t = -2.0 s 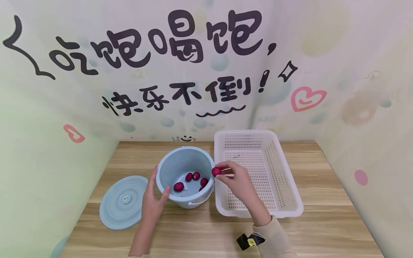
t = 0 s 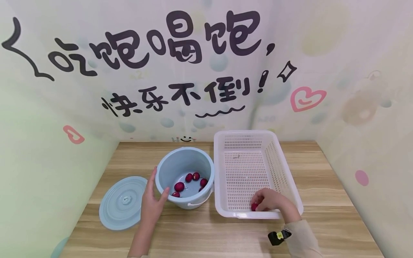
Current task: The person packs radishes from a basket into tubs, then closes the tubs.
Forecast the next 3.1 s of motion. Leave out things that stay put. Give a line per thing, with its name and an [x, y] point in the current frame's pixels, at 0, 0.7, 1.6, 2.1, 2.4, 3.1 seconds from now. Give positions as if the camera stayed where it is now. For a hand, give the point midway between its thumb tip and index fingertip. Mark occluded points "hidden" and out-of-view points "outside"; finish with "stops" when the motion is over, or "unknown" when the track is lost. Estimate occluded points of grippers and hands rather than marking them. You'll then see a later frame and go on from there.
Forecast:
small red radish: [255, 206] [234, 181] [193, 186] [171, 189] stops
left hand: [163, 177] [162, 178] [111, 186] [94, 195] [93, 199] unknown
right hand: [254, 208] [232, 181] [163, 189] [143, 219] [143, 213] unknown

